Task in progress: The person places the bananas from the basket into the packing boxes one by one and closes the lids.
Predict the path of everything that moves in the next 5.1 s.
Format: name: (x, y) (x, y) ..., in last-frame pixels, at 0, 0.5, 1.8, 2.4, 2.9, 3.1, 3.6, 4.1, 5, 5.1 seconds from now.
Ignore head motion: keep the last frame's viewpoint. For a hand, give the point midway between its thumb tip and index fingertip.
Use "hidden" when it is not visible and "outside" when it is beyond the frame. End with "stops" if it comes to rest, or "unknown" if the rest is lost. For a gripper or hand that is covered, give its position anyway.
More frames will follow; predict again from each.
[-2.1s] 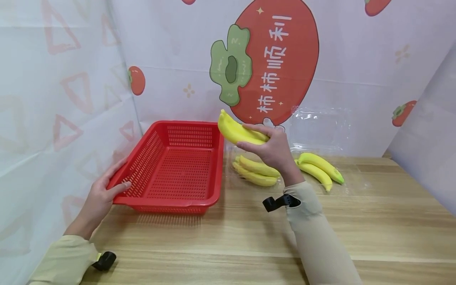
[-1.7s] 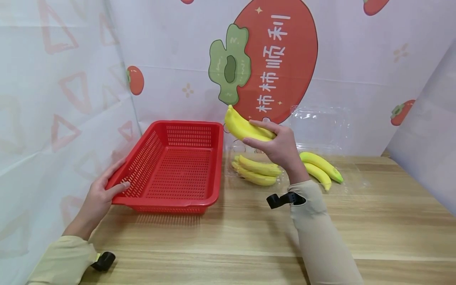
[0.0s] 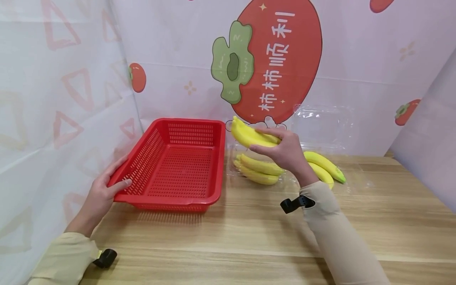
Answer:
yellow bananas: (252, 137) (272, 141) (323, 148) (315, 163) (316, 171) (318, 174) (319, 174) (321, 174) stops
left hand: (127, 166) (127, 166) (126, 166) (127, 166) (127, 166) (127, 166) (127, 166) (127, 167) (159, 150) (177, 145)
right hand: (253, 138) (273, 141) (323, 149) (317, 164) (317, 172) (317, 173) (319, 169) (323, 162) (346, 137) (349, 133)

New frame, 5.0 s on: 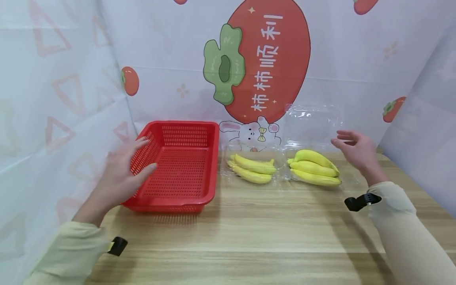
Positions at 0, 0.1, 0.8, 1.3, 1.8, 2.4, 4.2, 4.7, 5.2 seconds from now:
clear plastic clamshell box: (316, 151) (316, 151) (316, 151) (316, 151) (316, 150) (316, 150) (320, 156) (321, 163) (319, 159)
left hand: (153, 152) (170, 146) (264, 108) (288, 104) (293, 124) (293, 129) (306, 142) (308, 158) (305, 165)
right hand: (336, 135) (339, 130) (350, 109) (346, 115) (343, 121) (345, 121) (357, 137) unknown

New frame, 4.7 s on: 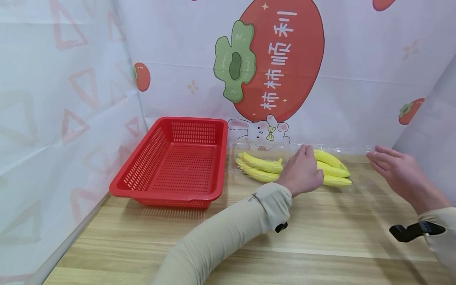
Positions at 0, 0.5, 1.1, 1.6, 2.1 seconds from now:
left hand: (317, 158) (315, 166) (310, 165) (312, 166) (310, 163)

